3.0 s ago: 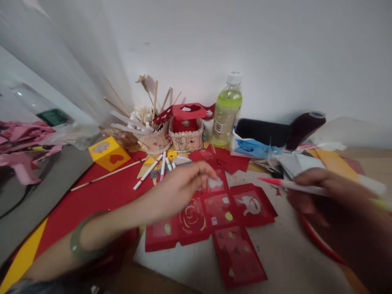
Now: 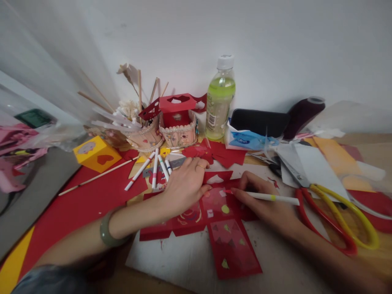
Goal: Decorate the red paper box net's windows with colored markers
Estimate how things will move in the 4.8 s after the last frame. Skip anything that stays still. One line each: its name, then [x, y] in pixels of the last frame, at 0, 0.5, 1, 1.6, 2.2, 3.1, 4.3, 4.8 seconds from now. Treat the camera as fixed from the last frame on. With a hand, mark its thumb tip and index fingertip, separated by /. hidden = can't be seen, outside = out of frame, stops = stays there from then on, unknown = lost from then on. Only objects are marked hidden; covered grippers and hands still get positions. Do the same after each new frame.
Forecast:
white marker with pink tip: [263, 196] [264, 196] [263, 197] [262, 197] [261, 200] [265, 202] [266, 198] [266, 203]

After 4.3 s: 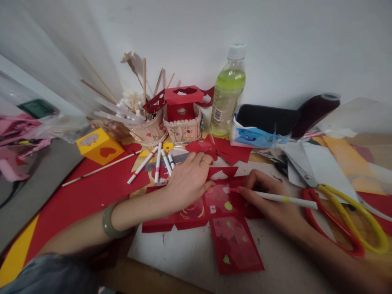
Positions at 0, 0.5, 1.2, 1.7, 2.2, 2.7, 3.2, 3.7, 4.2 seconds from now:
white marker with pink tip: [273, 197] [273, 202] [267, 201] [271, 203] [268, 206] [266, 204] [268, 207] [270, 202] [272, 205]
left hand: [210, 181]/[210, 165] [210, 177]/[212, 169] [211, 176]/[211, 170] [212, 176]/[211, 169] [209, 176]/[211, 173] stops
right hand: [238, 185]/[252, 196] [237, 192]/[250, 199] [234, 191]/[244, 197] [237, 191]/[249, 197] [235, 195]/[246, 200] [234, 194]/[244, 199] [234, 197]/[246, 202] [236, 192]/[248, 198] [237, 196]/[250, 201]

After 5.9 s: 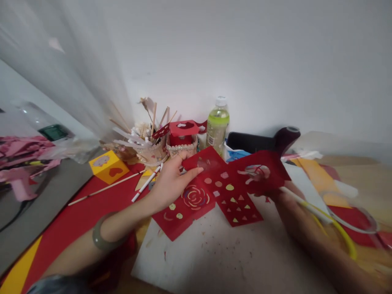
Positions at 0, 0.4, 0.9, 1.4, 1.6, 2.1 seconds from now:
red paper box net: [219, 183] [224, 181] [223, 184] [213, 188] [206, 188] [229, 190]
white marker with pink tip: [300, 201] [295, 206] [296, 206] [297, 198] [298, 194] [290, 216]
left hand: [201, 166]/[199, 162] [204, 167]/[201, 158] [202, 170]/[200, 164] [202, 165]/[201, 160] [213, 165]/[207, 167] [263, 157]/[259, 153]
right hand: [270, 185]/[258, 176] [253, 190]/[252, 189] [253, 192]/[254, 192] unknown

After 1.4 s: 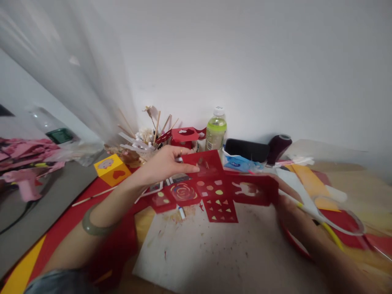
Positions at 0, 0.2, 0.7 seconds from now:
red paper box net: [211, 189] [204, 189] [226, 192]
white marker with pink tip: [286, 199] [286, 195] [281, 216]
left hand: [201, 168]/[201, 164] [211, 168]/[206, 170] [255, 162]/[252, 158]

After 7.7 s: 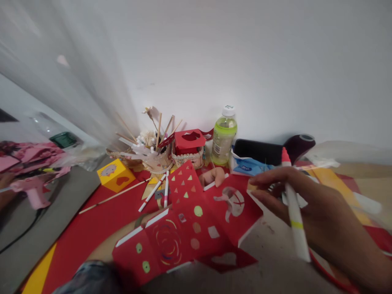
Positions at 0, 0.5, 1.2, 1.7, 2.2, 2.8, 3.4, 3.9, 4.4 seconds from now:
red paper box net: [197, 226] [205, 217] [214, 223] [219, 235] [219, 234] [220, 235] [221, 235] [218, 237] [239, 190]
white marker with pink tip: [295, 206] [282, 190] [270, 203] [261, 209] [268, 199] [297, 173] [292, 195] [247, 260] [382, 199]
right hand: [254, 193]/[258, 191] [248, 181]/[257, 181] [249, 194]/[245, 197] [254, 198]/[242, 203] [247, 193]/[248, 197] [267, 173]/[270, 179] [259, 180]/[270, 184] [210, 259]/[223, 210] [302, 183]/[313, 182]

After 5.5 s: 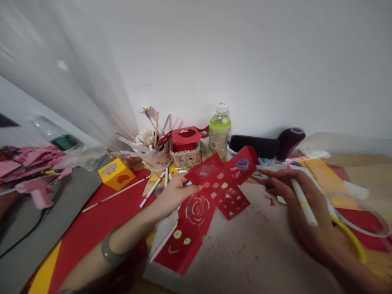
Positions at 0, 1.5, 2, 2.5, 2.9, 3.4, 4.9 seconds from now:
red paper box net: [216, 185] [209, 174] [211, 174] [220, 206] [209, 230] [204, 240] [207, 243]
white marker with pink tip: [301, 198] [274, 198] [273, 196] [276, 197] [261, 213] [250, 216] [252, 226]
left hand: [206, 187]/[209, 183] [192, 167]/[194, 168] unknown
right hand: [273, 175]/[271, 176] [248, 187]/[257, 189] [249, 188]/[259, 187] [258, 193]/[257, 191] [246, 207]/[239, 202] [234, 208]/[227, 203] [227, 220]/[237, 228]

